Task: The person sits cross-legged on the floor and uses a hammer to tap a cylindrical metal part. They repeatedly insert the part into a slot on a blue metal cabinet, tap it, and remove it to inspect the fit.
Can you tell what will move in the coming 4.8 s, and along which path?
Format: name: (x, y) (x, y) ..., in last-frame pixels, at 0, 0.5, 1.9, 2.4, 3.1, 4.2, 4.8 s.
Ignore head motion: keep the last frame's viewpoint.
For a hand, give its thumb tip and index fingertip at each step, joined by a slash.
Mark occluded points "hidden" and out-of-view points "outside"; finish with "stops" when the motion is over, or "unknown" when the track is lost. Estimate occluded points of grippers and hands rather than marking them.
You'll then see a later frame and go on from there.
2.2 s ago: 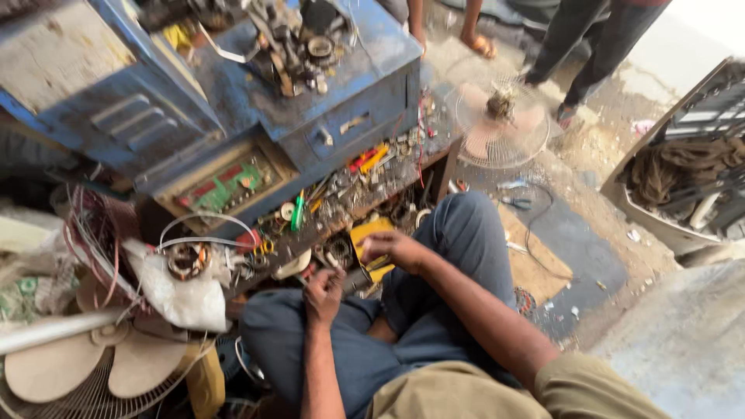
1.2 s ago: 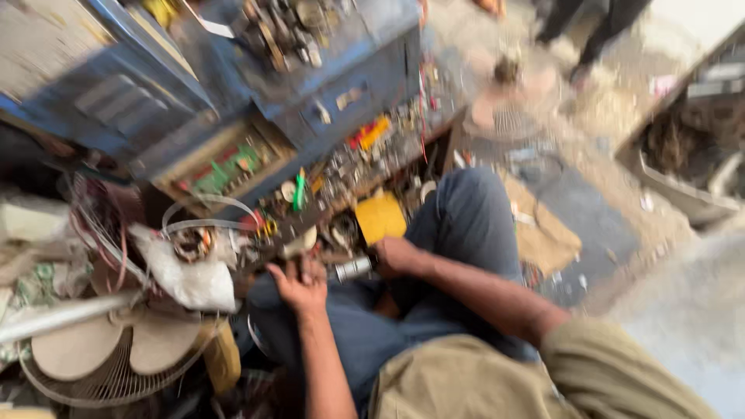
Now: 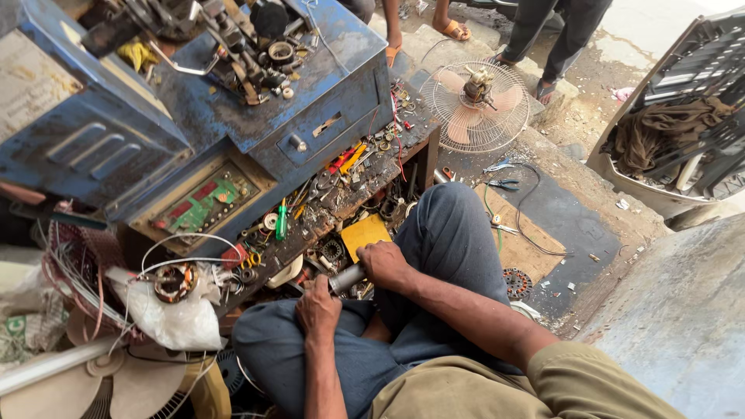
left hand: (325, 291)/(324, 285) (319, 268)/(316, 269) (313, 262)/(307, 255) (318, 262)/(317, 260) (327, 275)/(327, 276) (320, 262)/(317, 255) (320, 279)/(317, 269)
right hand: (365, 265)/(365, 260) (360, 257)/(358, 251) (355, 249)/(348, 231) (362, 257)/(362, 253) (360, 260)/(361, 257) (356, 279)/(351, 257) (349, 287)/(347, 260)

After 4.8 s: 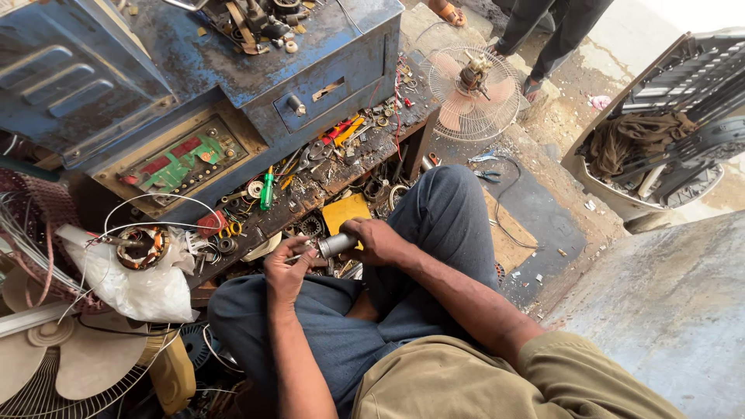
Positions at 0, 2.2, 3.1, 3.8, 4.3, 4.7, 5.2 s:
grey metal cylinder with shaft: (338, 244) hidden (212, 57) stops
left hand: (311, 252)/(308, 241) (219, 106)/(177, 88) (336, 265)/(326, 248) (327, 246)/(331, 233) (340, 258)/(331, 245) (347, 258)/(334, 251) (358, 229)/(355, 221)
right hand: (342, 261)/(342, 234) (341, 238)/(339, 226) (338, 262)/(335, 248) (341, 267)/(324, 247) (331, 249)/(323, 225) (300, 121)/(303, 73) (299, 143)/(306, 98)

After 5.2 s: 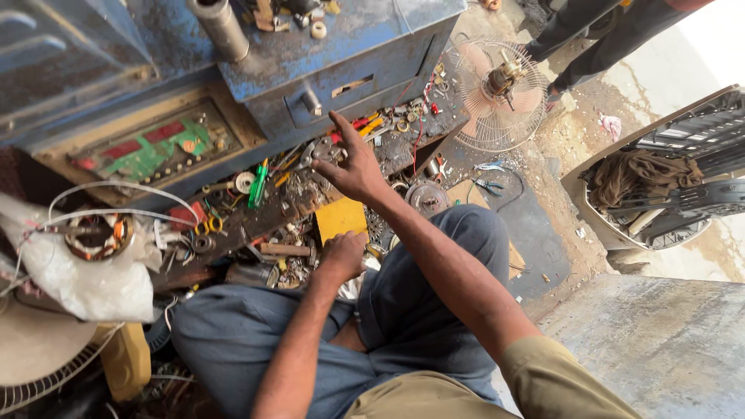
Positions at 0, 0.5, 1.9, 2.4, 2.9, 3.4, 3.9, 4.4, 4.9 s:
left hand: (359, 258)/(358, 247) (368, 259)/(369, 258) (374, 269)/(364, 255) (378, 274)/(366, 259) (376, 274)/(366, 259) (373, 265)/(367, 244) (360, 239)/(333, 209) (367, 245)/(308, 205) (332, 255)/(326, 212)
right hand: (316, 165)/(335, 111) (301, 163)/(316, 110) (308, 177)/(323, 122) (315, 183)/(320, 137) (316, 176)/(338, 120) (319, 183)/(336, 127) (301, 221)/(301, 171) (297, 251)/(283, 217) (301, 248)/(296, 244)

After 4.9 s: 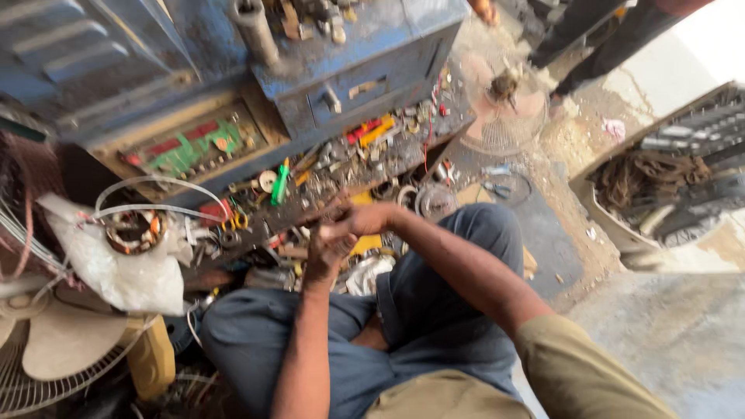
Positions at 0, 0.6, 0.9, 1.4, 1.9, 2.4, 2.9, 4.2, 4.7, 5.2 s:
left hand: (354, 240)/(346, 202) (351, 224)/(336, 204) (355, 227)/(344, 212) (353, 229)/(344, 215) (354, 231)/(345, 218) (356, 233)/(346, 220) (359, 236)/(350, 223) stops
right hand: (323, 237)/(315, 237) (336, 163)/(366, 106) (326, 175)/(333, 121) (329, 161)/(352, 102) (331, 166)/(345, 107) (328, 163)/(346, 107) (335, 153)/(343, 106) (332, 167)/(341, 103) (332, 176)/(344, 106) (334, 171)/(344, 109)

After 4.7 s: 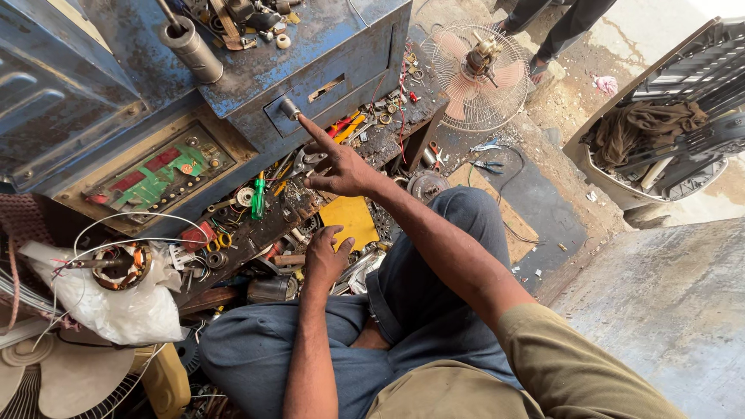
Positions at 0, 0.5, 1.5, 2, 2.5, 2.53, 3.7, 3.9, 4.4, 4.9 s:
left hand: (352, 240)/(339, 227) (352, 241)/(339, 228) (352, 241)/(339, 227) (342, 236)/(333, 225) (343, 236)/(332, 223) (343, 237)/(331, 223) (363, 253)/(342, 209) (355, 252)/(340, 207) (334, 225)/(343, 207) (343, 229)/(342, 207)
right hand: (306, 185)/(305, 114) (304, 181)/(306, 116) (319, 172)/(308, 132) (316, 233)/(310, 224) (316, 228)/(313, 221) (317, 228)/(313, 220) (314, 260)/(293, 235) (312, 253)/(297, 230) (307, 239)/(301, 226) (306, 241)/(302, 227)

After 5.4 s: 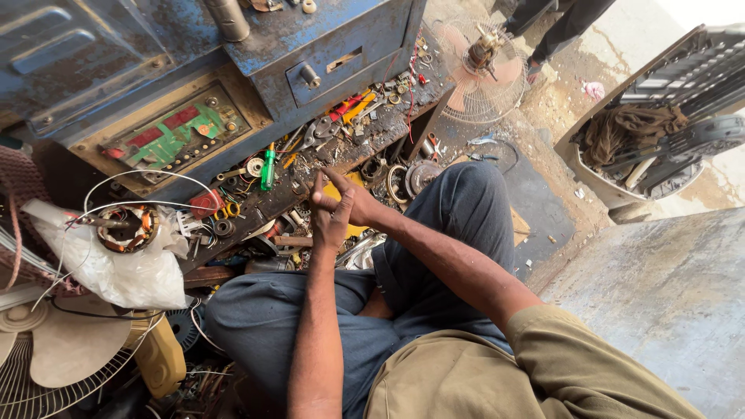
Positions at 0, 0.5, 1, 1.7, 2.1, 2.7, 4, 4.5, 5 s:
blue cabinet door with knob and slot: (346, 59) (346, 59) (346, 59) (346, 59) (346, 59) (349, 53) (382, 52) stops
left hand: (351, 194)/(320, 172) (336, 180)/(317, 163) (323, 166)/(317, 152) (304, 169)/(301, 158) (287, 175)/(295, 163) (255, 188)/(263, 180) (293, 176)/(296, 174) stops
right hand: (318, 200)/(326, 169) (321, 192)/(325, 159) (320, 178)/(316, 166) (324, 160)/(332, 119) (297, 111)/(291, 75) (313, 106)/(306, 62) (381, 102)/(377, 97) (379, 105)/(380, 102) (375, 106)/(377, 103)

